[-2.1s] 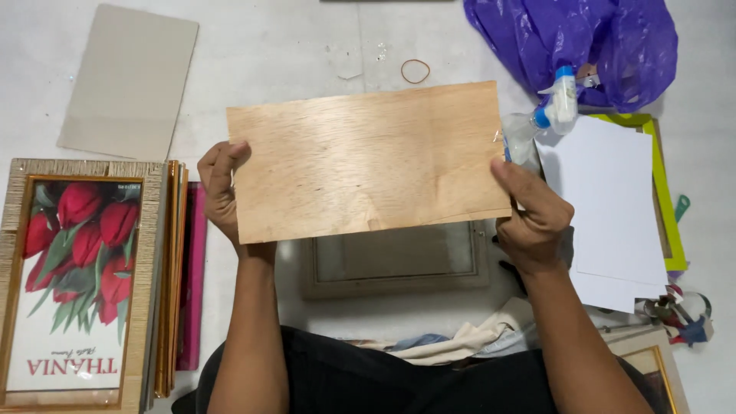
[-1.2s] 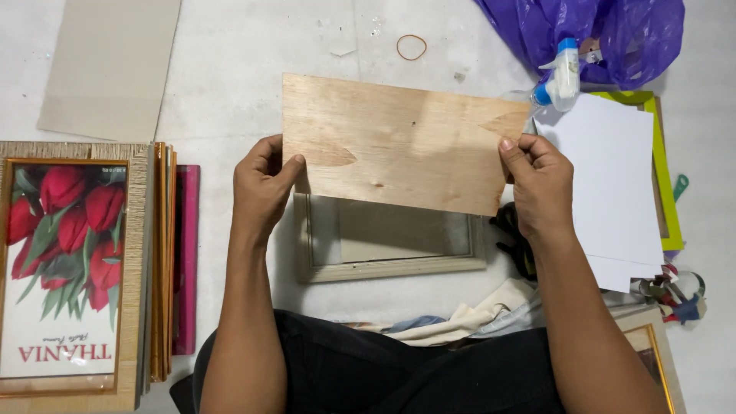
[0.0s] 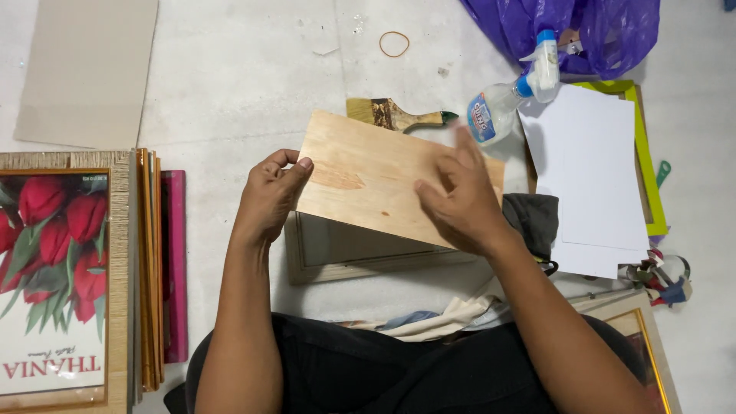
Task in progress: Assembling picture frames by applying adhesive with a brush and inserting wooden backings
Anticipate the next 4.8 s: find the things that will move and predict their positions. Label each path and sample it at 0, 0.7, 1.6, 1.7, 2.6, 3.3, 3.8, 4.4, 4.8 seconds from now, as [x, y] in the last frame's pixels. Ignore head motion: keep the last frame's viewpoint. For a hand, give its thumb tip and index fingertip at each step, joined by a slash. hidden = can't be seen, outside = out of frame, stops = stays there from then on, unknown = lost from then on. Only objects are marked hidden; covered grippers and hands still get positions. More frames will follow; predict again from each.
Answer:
thin plywood backing board: [397, 182] [390, 138] [379, 153] [379, 153] [424, 196] [436, 177] [433, 201] [409, 204] [398, 206]
left hand: [302, 163]/[305, 167] [283, 153]/[281, 141] [279, 163]/[265, 137] [280, 163]/[273, 141] [342, 199]/[331, 208] [307, 178]/[265, 152] [325, 211]/[274, 158] [315, 209]/[272, 159] [304, 196]/[276, 161]
right hand: [415, 189]/[430, 182] [486, 142]/[492, 131] [487, 148]/[491, 130] [487, 149]/[490, 128] [480, 172]/[503, 167] [523, 142]/[518, 143] [495, 185]/[512, 179] [470, 191]/[489, 176] [459, 190]/[480, 174]

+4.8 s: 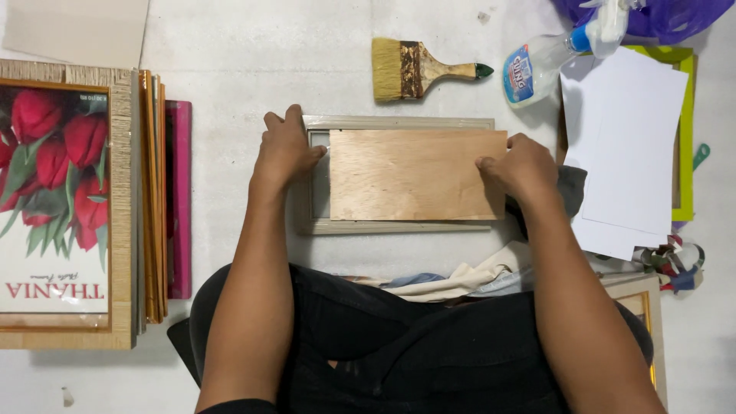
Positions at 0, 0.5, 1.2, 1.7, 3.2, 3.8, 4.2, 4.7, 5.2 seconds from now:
thin plywood backing board: [417, 175] [394, 177] [392, 173] [388, 177] [386, 174] [385, 174] [388, 176] [405, 173] [405, 173]
left hand: [321, 154]/[294, 113] [327, 158]/[296, 115] [323, 162]/[291, 111] [316, 156]/[301, 116] [333, 166]/[331, 127] [347, 212]/[333, 137] [360, 176]/[316, 116] [337, 150]/[294, 103] [311, 160]/[308, 169]
right hand: [486, 164]/[510, 149] [467, 168]/[484, 155] [443, 188]/[458, 142] [427, 199]/[446, 140] [424, 196]/[433, 137] [424, 196]/[443, 131] [427, 197]/[444, 133] [538, 164]/[541, 158] [502, 167]/[498, 164]

